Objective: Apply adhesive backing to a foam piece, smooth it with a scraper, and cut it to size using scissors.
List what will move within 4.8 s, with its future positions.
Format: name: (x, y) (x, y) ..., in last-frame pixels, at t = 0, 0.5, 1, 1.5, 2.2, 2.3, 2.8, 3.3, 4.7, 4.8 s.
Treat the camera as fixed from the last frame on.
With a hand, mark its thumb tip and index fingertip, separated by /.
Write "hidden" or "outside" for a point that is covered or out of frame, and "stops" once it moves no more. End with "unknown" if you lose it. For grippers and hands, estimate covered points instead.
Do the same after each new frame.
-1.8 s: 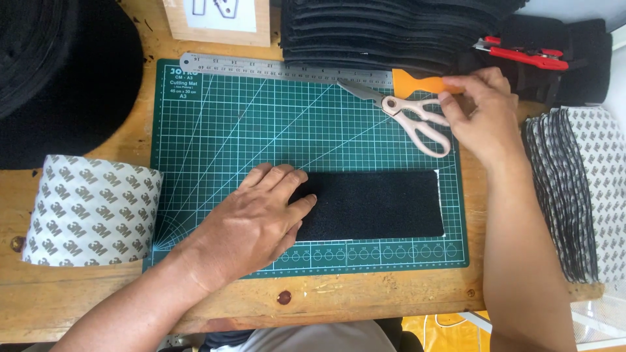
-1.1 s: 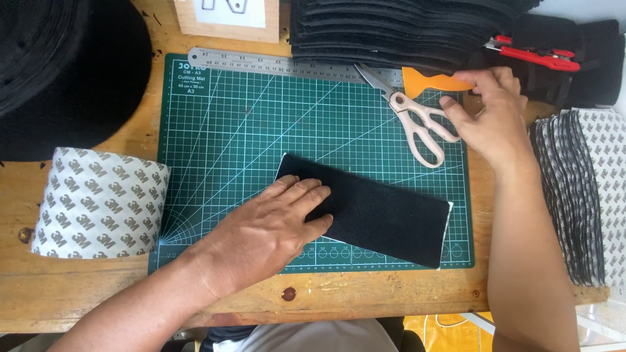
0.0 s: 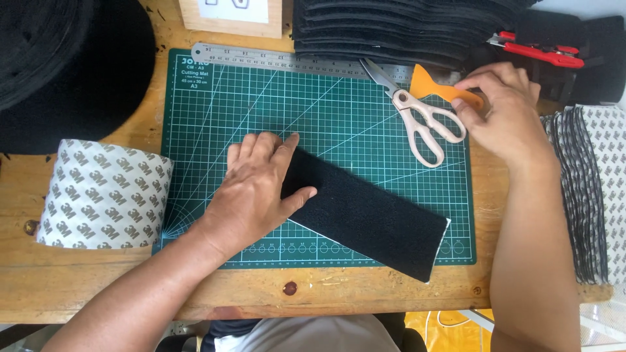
black foam strip with white 3M adhesive backing: (358, 210) (368, 212) (386, 200) (366, 206) (354, 199) stops
orange plastic scraper: (443, 91) (452, 96) (477, 105) (507, 86) (367, 236) (364, 227) (360, 238) (359, 269) (390, 278) (391, 283)
left hand: (315, 192)/(293, 134) (310, 176)/(306, 170) (315, 258)/(309, 253) (298, 262)/(341, 235) (301, 197)/(325, 180) (309, 197)/(323, 184) (313, 190)/(328, 174) (308, 192)/(331, 173) (333, 221)/(352, 188) (334, 218)/(351, 190)
right hand: (455, 108)/(456, 92) (466, 115)/(465, 103) (480, 115)/(485, 114) (513, 90)/(522, 86) (368, 251)/(346, 232) (362, 240)/(344, 222) (389, 245)/(341, 221) (383, 275)/(342, 253) (417, 270)/(369, 252) (407, 277)/(370, 256)

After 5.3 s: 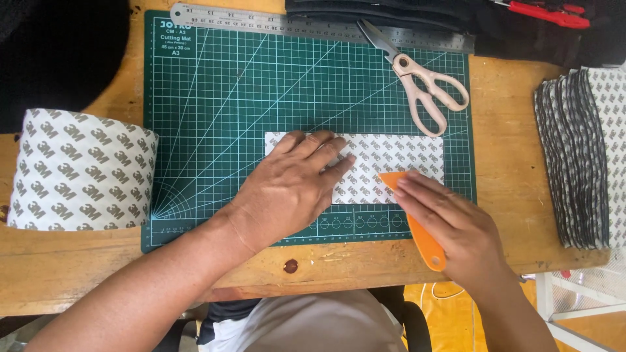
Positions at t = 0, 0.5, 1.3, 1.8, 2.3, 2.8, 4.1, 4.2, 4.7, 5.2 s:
orange plastic scraper: (415, 219) (419, 243) (432, 231) (454, 255) (326, 230) (337, 261) (294, 230) (287, 245) (318, 229) (343, 261)
left hand: (334, 195)/(351, 158) (333, 191)/(350, 160) (332, 190)/(351, 159) (298, 180)/(344, 149) (295, 163)/(290, 156) (297, 166)/(293, 156) (271, 179)/(297, 155) (274, 165)/(294, 155) (262, 172)/(294, 156) (277, 167)/(287, 158)
right hand: (444, 206)/(398, 194) (430, 241)/(397, 220) (443, 223)/(410, 207) (438, 250)/(427, 228) (353, 222)/(306, 206) (368, 252)/(313, 235) (321, 221)/(275, 205) (313, 243)/(269, 218) (350, 218)/(299, 200) (362, 246)/(322, 237)

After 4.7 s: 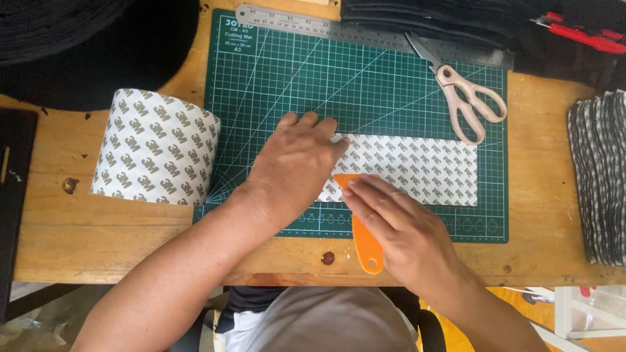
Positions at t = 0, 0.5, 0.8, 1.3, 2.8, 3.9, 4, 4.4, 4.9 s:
orange plastic scraper: (361, 222) (384, 254) (383, 232) (384, 244) (399, 256) (417, 240) (415, 240) (417, 243) (422, 245)
left hand: (306, 166)/(337, 153) (321, 162)/(331, 154) (351, 171)/(372, 152) (368, 171)/(369, 151) (376, 194)/(387, 171) (381, 190)/(388, 171) stops
right hand: (391, 215)/(347, 193) (400, 242)/(368, 228) (402, 232)/(367, 206) (407, 248)/(369, 218) (408, 258)/(382, 232) (438, 254)/(402, 215) (442, 255)/(403, 215) (436, 261)/(403, 216) (443, 267)/(407, 221)

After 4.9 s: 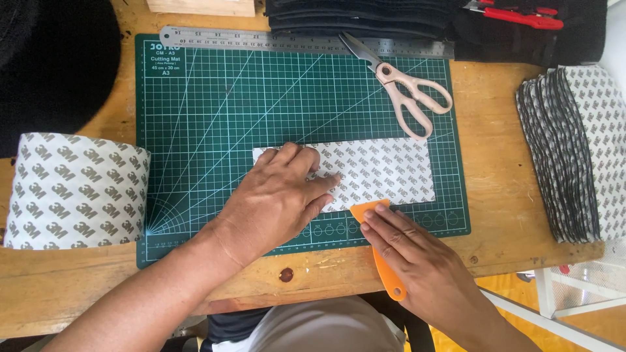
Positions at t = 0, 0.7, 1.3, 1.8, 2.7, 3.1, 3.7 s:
black foam strip with white 3M adhesive backing: (344, 176) (344, 175) (344, 175) (345, 176) (343, 177) (341, 177) (329, 177)
orange plastic scraper: (381, 249) (389, 253) (403, 224) (426, 235) (452, 243) (437, 254) (299, 253)
left hand: (330, 196)/(335, 179) (329, 198)/(337, 177) (330, 198)/(338, 175) (330, 198)/(338, 177) (325, 199)/(338, 180) (291, 185)/(328, 151) (304, 165)/(309, 126)
right hand: (408, 268)/(361, 227) (412, 272)/(369, 229) (437, 230)/(384, 202) (450, 242)/(401, 215) (469, 257)/(429, 221) (423, 254)/(415, 232) (318, 247)/(277, 223)

